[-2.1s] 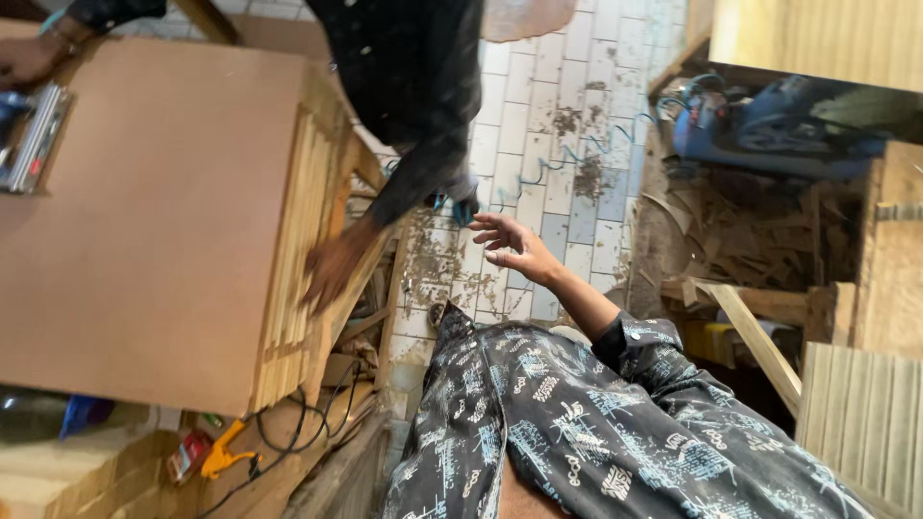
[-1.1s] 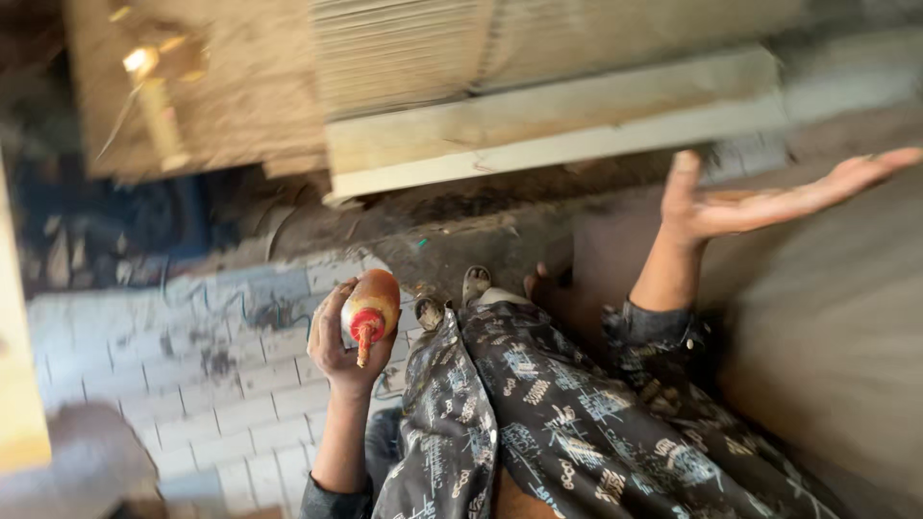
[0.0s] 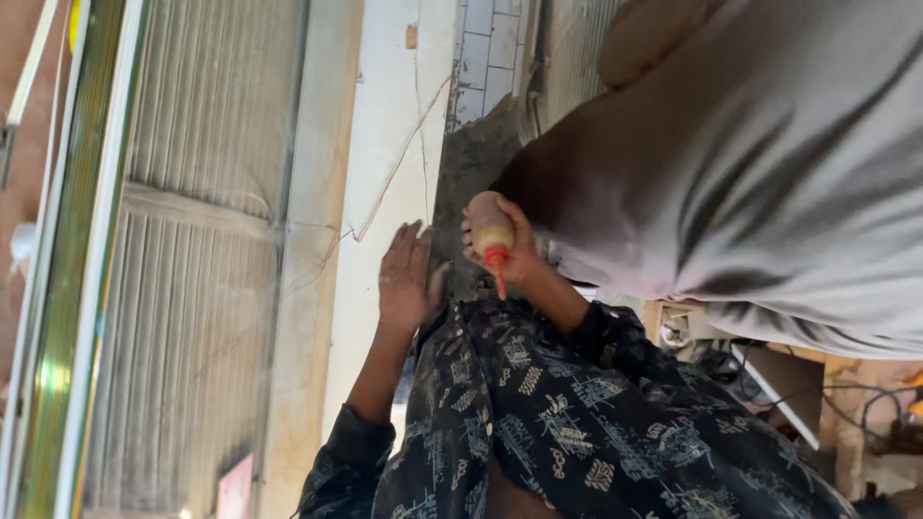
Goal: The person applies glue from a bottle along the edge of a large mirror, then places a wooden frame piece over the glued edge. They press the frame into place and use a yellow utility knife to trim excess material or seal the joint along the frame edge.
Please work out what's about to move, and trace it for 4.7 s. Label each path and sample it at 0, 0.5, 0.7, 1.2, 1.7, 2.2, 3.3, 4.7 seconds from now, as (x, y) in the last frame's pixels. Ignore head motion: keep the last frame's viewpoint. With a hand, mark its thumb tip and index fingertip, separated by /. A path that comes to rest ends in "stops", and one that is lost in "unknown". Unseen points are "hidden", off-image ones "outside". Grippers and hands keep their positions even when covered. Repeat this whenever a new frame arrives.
glue bottle with red nozzle: (492, 231) (506, 231) (529, 229) (566, 252) (556, 274) (568, 258) (624, 54) outside
left hand: (446, 269)/(426, 232) (429, 282)/(392, 239) (433, 265)/(406, 218) (436, 241)/(405, 190) (432, 232)/(404, 187) (414, 243)/(394, 195) (444, 134)/(409, 84) outside
right hand: (501, 202)/(463, 214) (521, 200)/(478, 210) (550, 206)/(505, 211) (591, 235)/(545, 237) (578, 249)/(534, 258) (588, 236)/(546, 249) (647, 33)/(605, 50) outside

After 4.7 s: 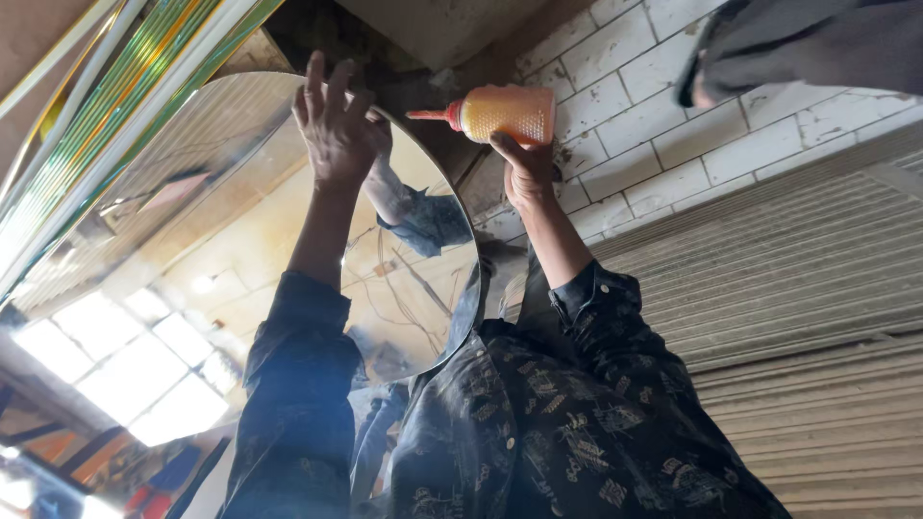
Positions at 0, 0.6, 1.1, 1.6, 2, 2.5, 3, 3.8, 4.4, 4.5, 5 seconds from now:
glue bottle with red nozzle: (502, 114) (433, 78) (430, 74) (472, 118) (429, 84) (510, 169) (543, 278) (519, 324) (495, 355) (491, 363) (478, 387)
left hand: (377, 100)/(378, 83) (334, 100)/(331, 71) (341, 104)/(347, 85) (368, 120)/(387, 103) (329, 107)/(345, 92) (411, 165)/(421, 151) (461, 224)/(470, 215) (474, 274)/(476, 272) (460, 278)/(476, 273) (458, 286)/(468, 280) (460, 308)/(464, 307)
right hand: (492, 132)/(515, 85) (410, 85)/(428, 44) (407, 79)/(419, 50) (450, 124)/(475, 72) (403, 82)/(413, 57) (493, 174)/(525, 129) (532, 275)/(558, 250) (509, 325)/(536, 313) (491, 359)/(519, 334) (484, 365)/(514, 343) (480, 385)/(488, 375)

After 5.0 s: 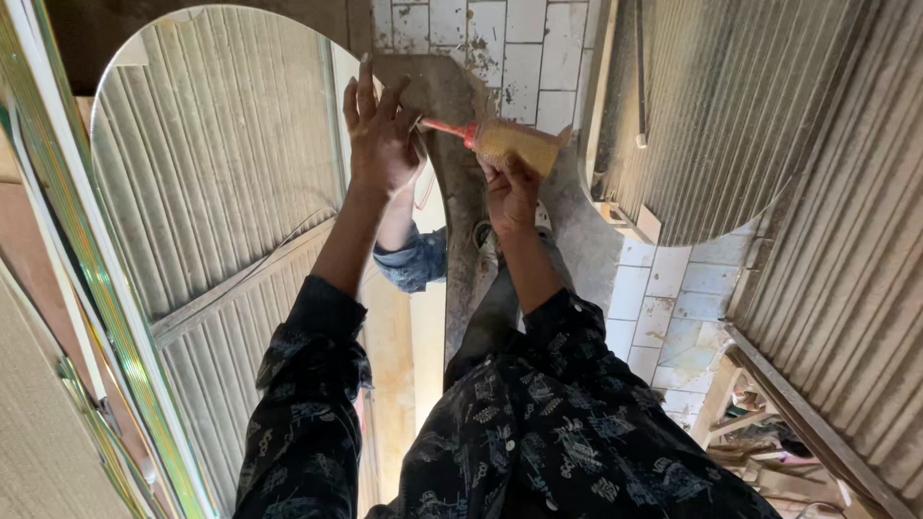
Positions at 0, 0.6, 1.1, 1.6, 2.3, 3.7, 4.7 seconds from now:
glue bottle with red nozzle: (513, 147) (502, 153) (519, 210) (520, 267) (519, 326) (499, 451) (501, 510)
left hand: (418, 113)/(423, 111) (401, 123)/(413, 126) (426, 161)/(439, 166) (440, 212)/(446, 217) (454, 257)/(459, 268) (454, 400)/(455, 401) (451, 456)/(453, 459)
right hand: (506, 137)/(506, 123) (491, 149)/(513, 123) (507, 206)/(533, 178) (509, 265)/(540, 240) (510, 323)/(536, 302) (489, 451)/(513, 430) (495, 511)/(508, 487)

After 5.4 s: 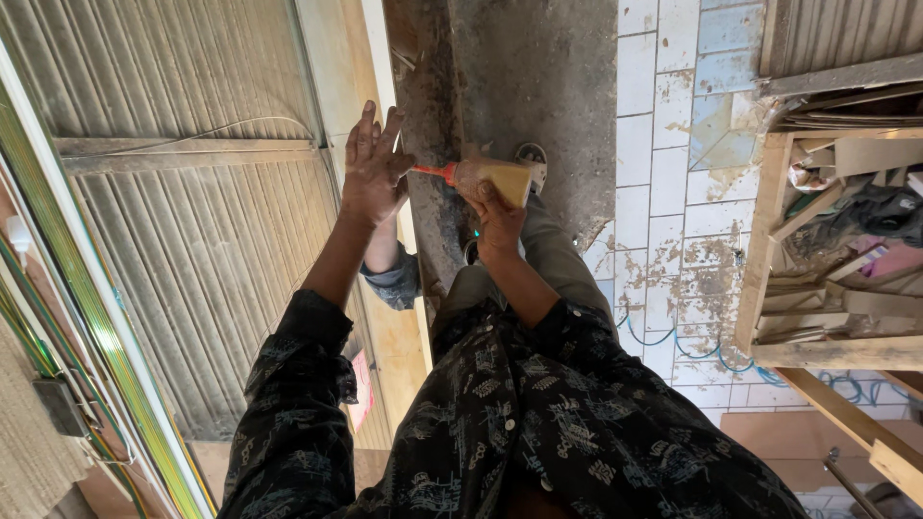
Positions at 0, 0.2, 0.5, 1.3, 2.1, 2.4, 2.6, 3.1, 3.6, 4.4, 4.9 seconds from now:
glue bottle with red nozzle: (489, 182) (493, 193) (494, 204) (501, 223) (500, 210) (502, 218) (504, 214) (503, 236) (508, 274) (504, 309) (507, 350)
left hand: (412, 165)/(417, 169) (415, 177)/(418, 182) (417, 191)/(418, 194) (428, 211)/(423, 219) (427, 204)/(424, 215) (429, 215)/(429, 222) (434, 203)/(433, 211) (430, 229)/(432, 229) (439, 262)/(443, 265) (438, 300)/(435, 305) (442, 336)/(441, 337)
right hand: (484, 168)/(488, 154) (485, 183)/(491, 166) (486, 197)/(493, 181) (497, 212)/(499, 197) (497, 194)/(496, 183) (498, 207)/(501, 190) (498, 205)/(502, 190) (497, 229)/(500, 211) (501, 265)/(504, 246) (498, 306)/(501, 290) (504, 344)/(504, 327)

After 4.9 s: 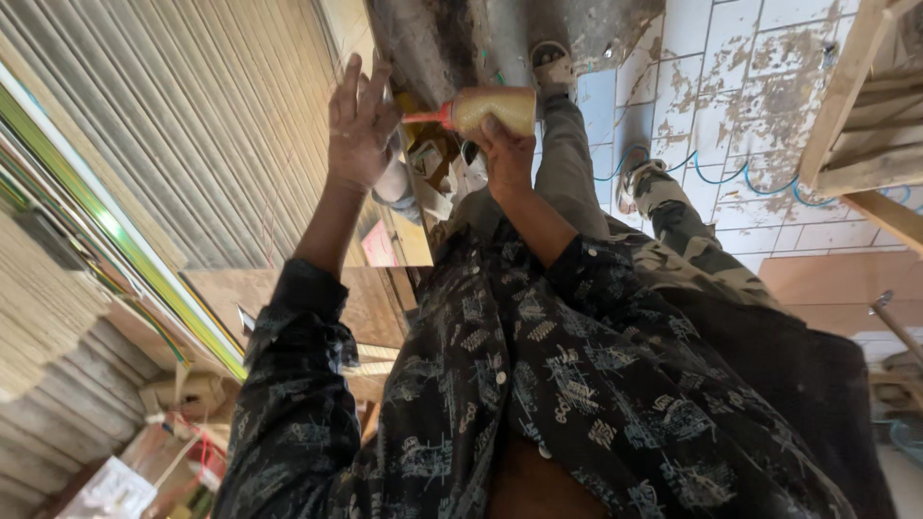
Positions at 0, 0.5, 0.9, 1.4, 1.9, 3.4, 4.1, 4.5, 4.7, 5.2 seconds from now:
glue bottle with red nozzle: (490, 111) (502, 156) (500, 177) (501, 213) (501, 232) hidden outside outside outside outside
left hand: (407, 106)/(404, 105) (421, 161)/(419, 160) (420, 190)/(418, 187) (428, 237)/(429, 229) (429, 265)/(437, 252) (439, 268)/(443, 250) outside outside outside (400, 172)/(384, 163)
right hand: (484, 97)/(486, 78) (495, 149)/(502, 129) (497, 174)/(506, 155) (497, 212)/(504, 189) (497, 234)/(500, 215) unknown

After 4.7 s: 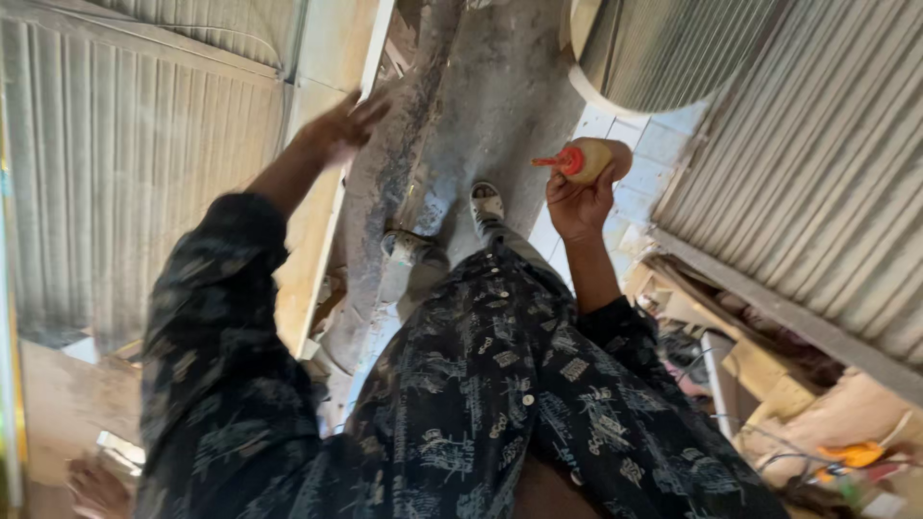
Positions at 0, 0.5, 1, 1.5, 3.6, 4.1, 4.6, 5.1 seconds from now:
glue bottle with red nozzle: (593, 160) (532, 45) (423, 57) (443, 79) hidden outside hidden hidden
large arched mirror: (166, 123) (166, 123) (166, 123) (166, 123) (296, 19) outside outside outside
left hand: (348, 153)/(360, 142) (325, 337)/(315, 322) (313, 374)/(286, 402) (277, 386)/(274, 386) unknown
right hand: (621, 151)/(586, 127) (559, 24)/(491, 19) (429, 40)/(381, 47) (452, 54)/(404, 63) (435, 47)/(442, 66) (462, 35)/(470, 55) outside outside

